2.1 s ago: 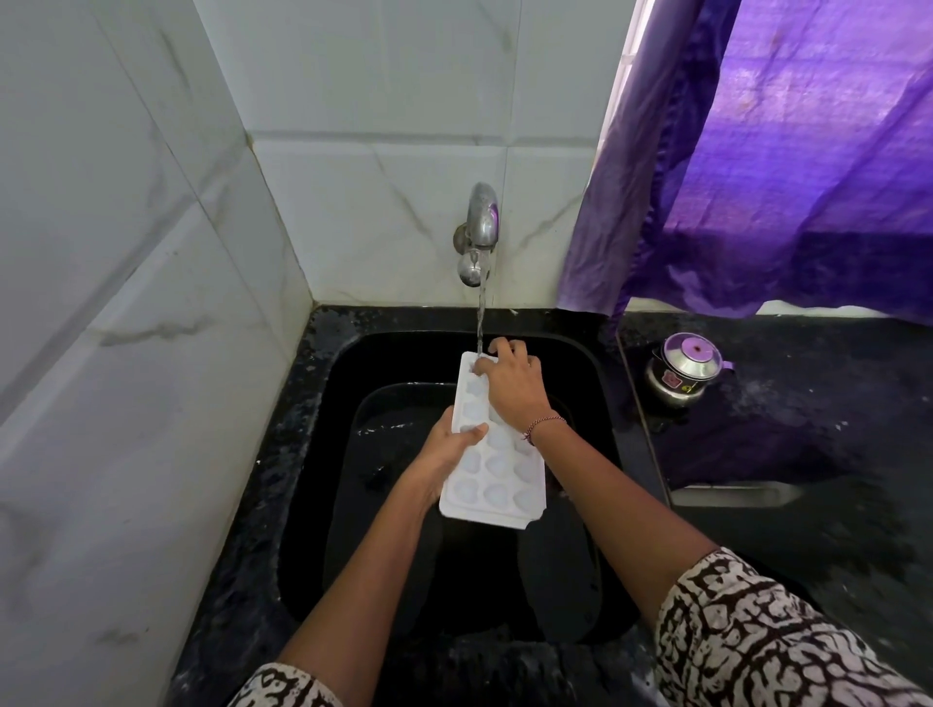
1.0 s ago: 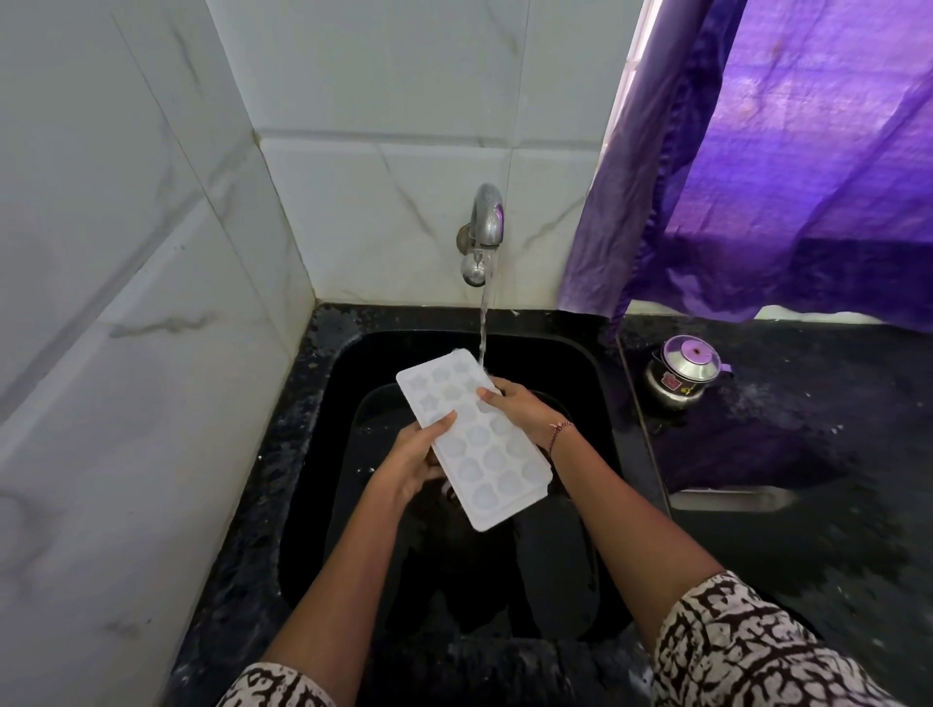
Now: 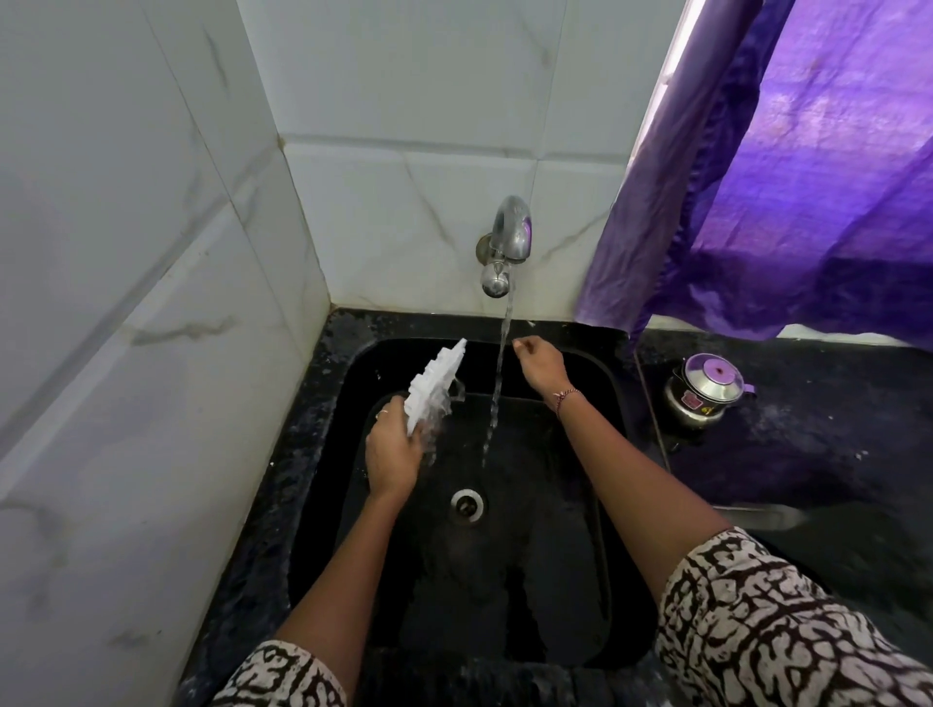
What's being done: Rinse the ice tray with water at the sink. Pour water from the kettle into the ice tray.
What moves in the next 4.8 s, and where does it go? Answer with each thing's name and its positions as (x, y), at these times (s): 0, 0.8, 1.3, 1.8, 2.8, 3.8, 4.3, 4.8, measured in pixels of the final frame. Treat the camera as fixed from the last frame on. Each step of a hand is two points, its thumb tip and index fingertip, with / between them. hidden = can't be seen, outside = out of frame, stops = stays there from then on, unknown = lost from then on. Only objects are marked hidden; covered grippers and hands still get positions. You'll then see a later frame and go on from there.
white plastic ice tray: (433, 388) (396, 386) (399, 386) (399, 379) (478, 441) (716, 494) (759, 494) (760, 491)
left hand: (418, 425)/(408, 415) (399, 400)/(375, 398) (407, 396)/(379, 393) (403, 388)/(383, 386) (392, 412)/(407, 438) (626, 453)/(619, 466) (674, 464)/(661, 473) (669, 458)/(649, 461)
right hand: (519, 341)/(515, 344) (486, 270)/(494, 278) (496, 282)/(487, 277) (519, 355)/(529, 375) (561, 425)/(551, 440) (832, 485)/(812, 501) (835, 496)/(842, 486) (844, 478)/(862, 479)

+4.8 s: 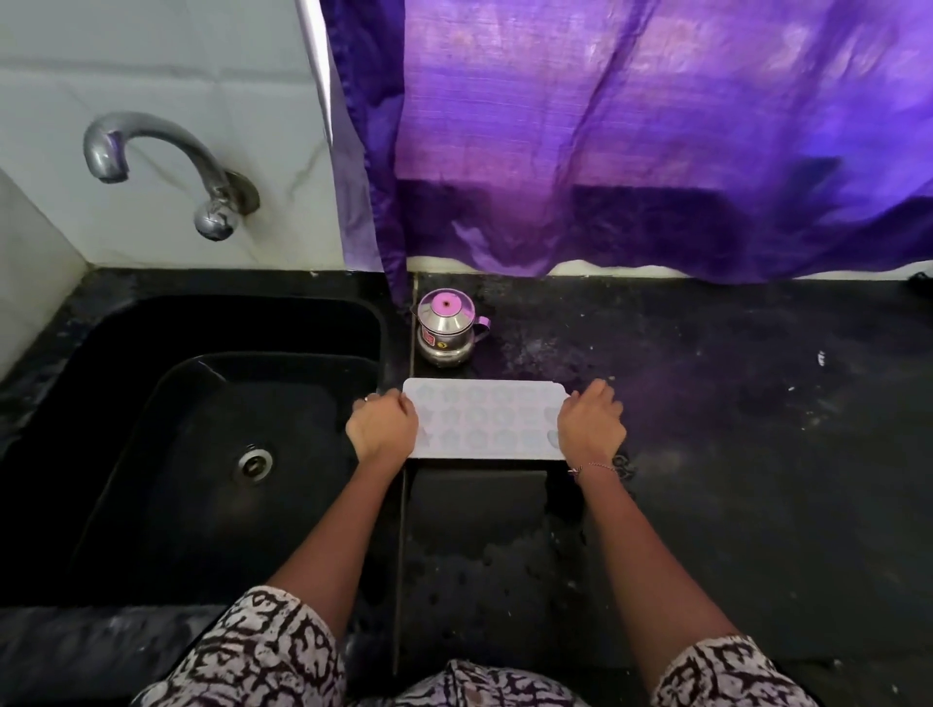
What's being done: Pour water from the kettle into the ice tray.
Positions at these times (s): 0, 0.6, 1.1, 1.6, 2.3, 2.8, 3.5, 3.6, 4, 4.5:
small steel kettle with lid: (446, 327) (447, 326) (451, 322) (463, 322) (470, 364) (473, 366) (474, 365) (475, 366) (497, 358) (499, 361)
left hand: (397, 395)/(390, 400) (419, 294)/(432, 309) (427, 306)/(435, 307) (437, 298)/(445, 295) (404, 394)/(397, 393) (406, 405)/(405, 403) stops
right hand: (575, 402)/(593, 402) (476, 307)/(471, 332) (477, 307)/(481, 324) (487, 302)/(503, 322) (483, 335)/(513, 355) (477, 338)/(508, 357) (477, 337)/(508, 357) (481, 337)/(513, 357) (509, 326)/(540, 349) (503, 331)/(536, 352)

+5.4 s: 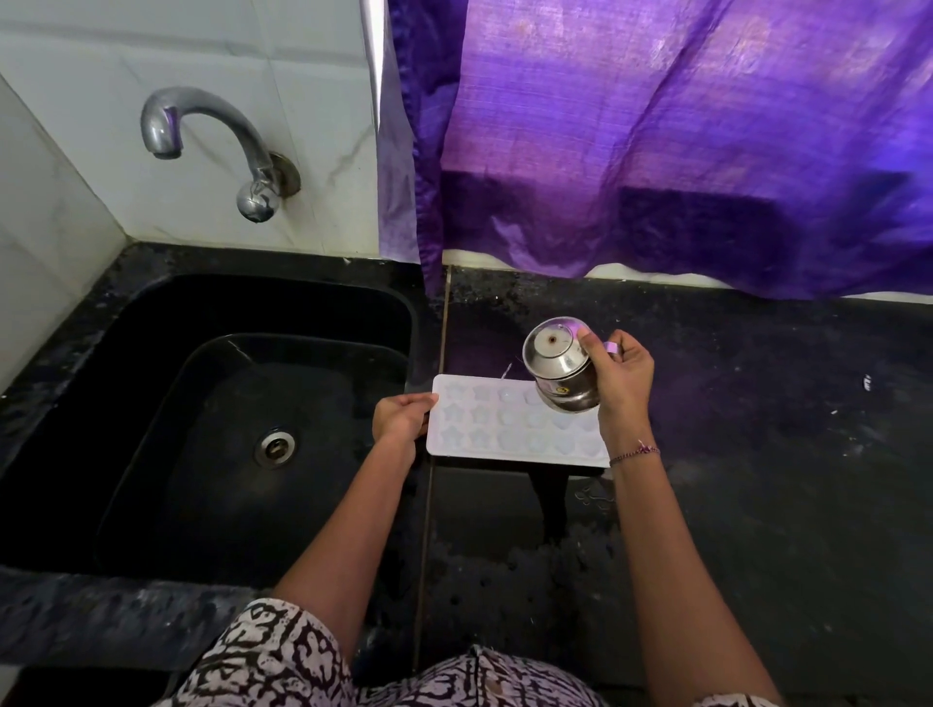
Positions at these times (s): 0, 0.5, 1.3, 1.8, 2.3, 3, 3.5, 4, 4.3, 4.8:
small steel kettle with lid: (563, 364) (571, 371) (588, 368) (601, 373) (608, 380) (631, 379) (632, 388) (636, 389) (645, 385) (648, 386)
right hand: (580, 331)/(611, 357) (582, 339)/(614, 364) (607, 336)/(634, 360) (617, 339)/(645, 364) (618, 344)/(647, 371) (651, 345)/(682, 372) (644, 355)/(676, 380) (647, 355)/(676, 380) (664, 352)/(696, 381) (667, 351)/(699, 380)

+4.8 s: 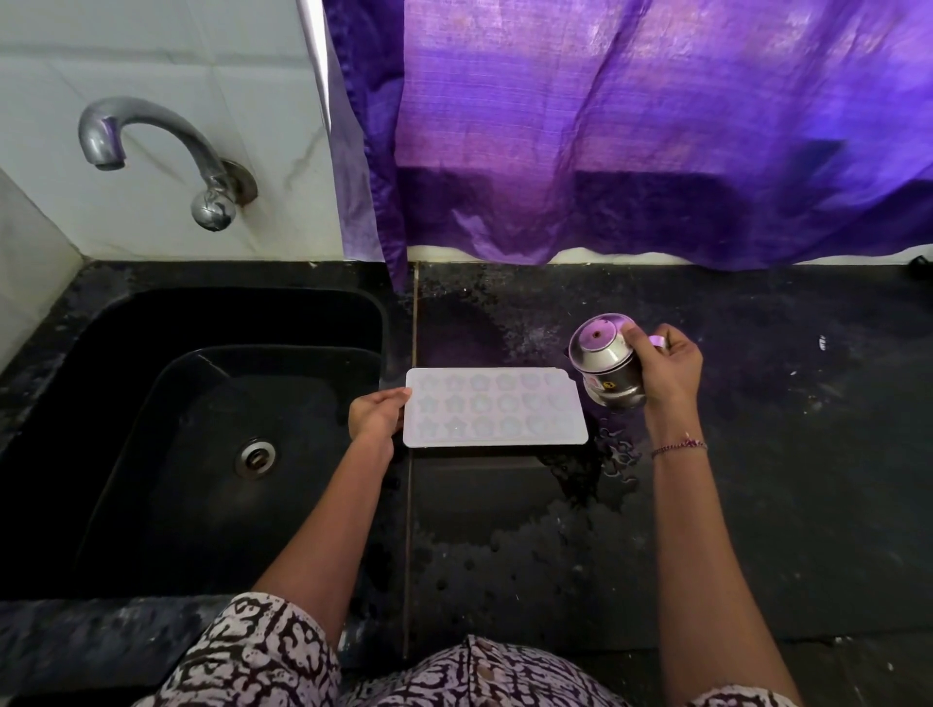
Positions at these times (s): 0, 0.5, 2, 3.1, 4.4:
small steel kettle with lid: (609, 360) (609, 356) (624, 365) (635, 378) (630, 384)
right hand: (624, 324)/(656, 349) (624, 320)/(653, 344) (633, 328)/(662, 355) (652, 342)/(685, 369) (640, 349)/(677, 378)

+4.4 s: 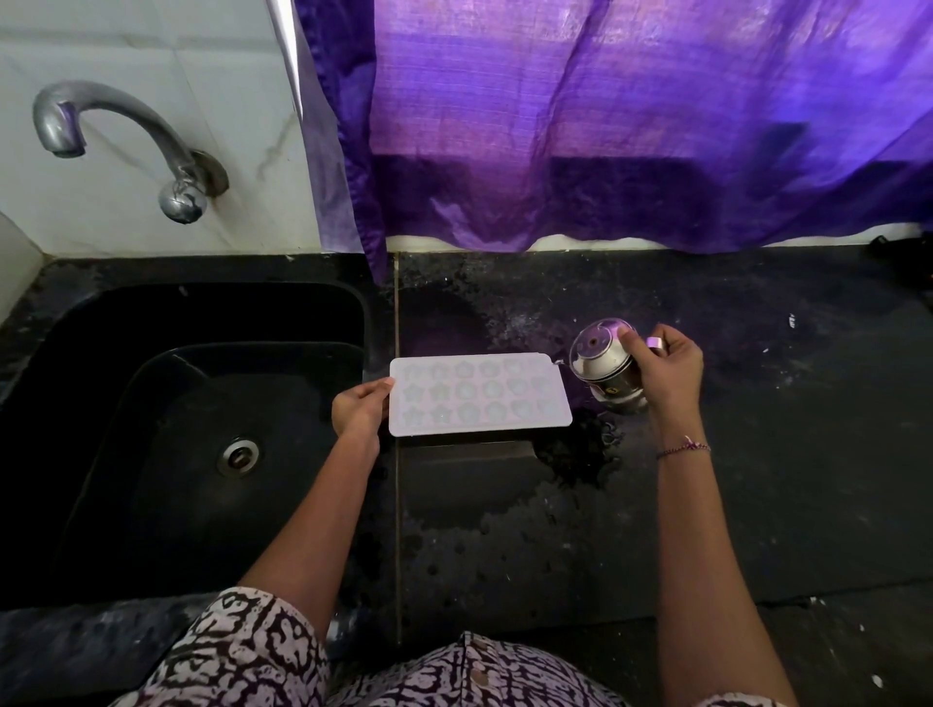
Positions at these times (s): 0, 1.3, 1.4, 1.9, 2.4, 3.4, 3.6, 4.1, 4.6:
small steel kettle with lid: (611, 363) (589, 361) (589, 361) (576, 355) (558, 359) (551, 355) (537, 357) (515, 363) (522, 361)
right hand: (620, 329)/(656, 355) (597, 327)/(630, 350) (598, 326)/(631, 349) (588, 321)/(621, 343) (566, 325)/(596, 347) (562, 321)/(597, 339) (543, 323)/(578, 339) (513, 329)/(549, 347) (521, 328)/(554, 345)

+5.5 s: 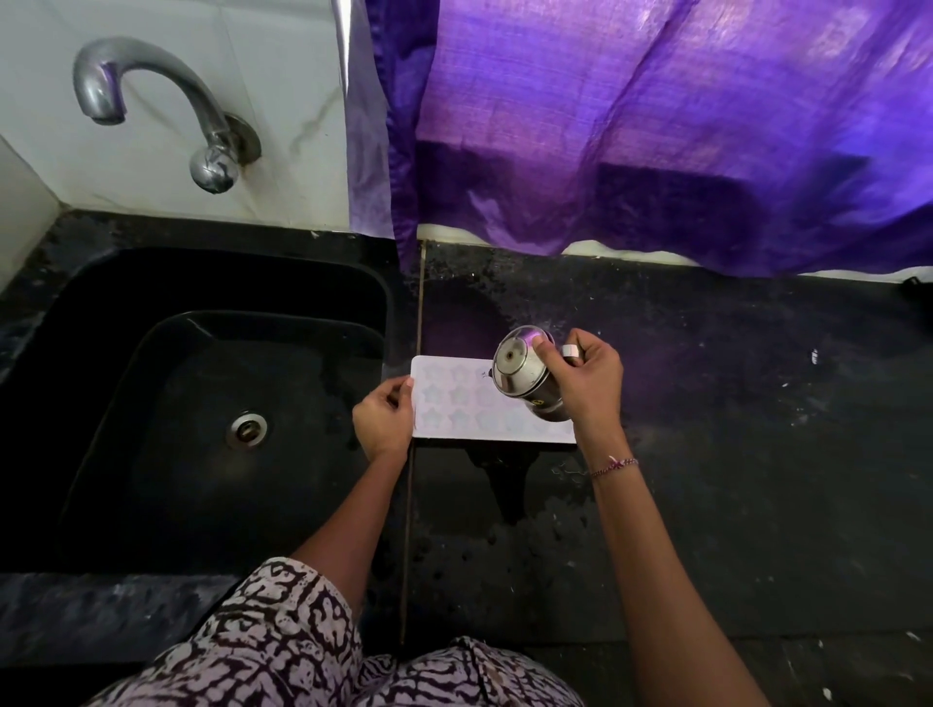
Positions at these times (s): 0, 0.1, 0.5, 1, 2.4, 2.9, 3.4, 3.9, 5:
small steel kettle with lid: (532, 373) (531, 373) (527, 372) (508, 375) (487, 397) (482, 399) (504, 396) (523, 401) (555, 410)
right hand: (538, 337)/(573, 366) (537, 336)/(572, 365) (536, 334)/(569, 364) (517, 337)/(554, 365) (493, 365)/(528, 396) (480, 367)/(522, 395) (513, 361)/(548, 389) (525, 369)/(565, 400) (567, 377)/(597, 408)

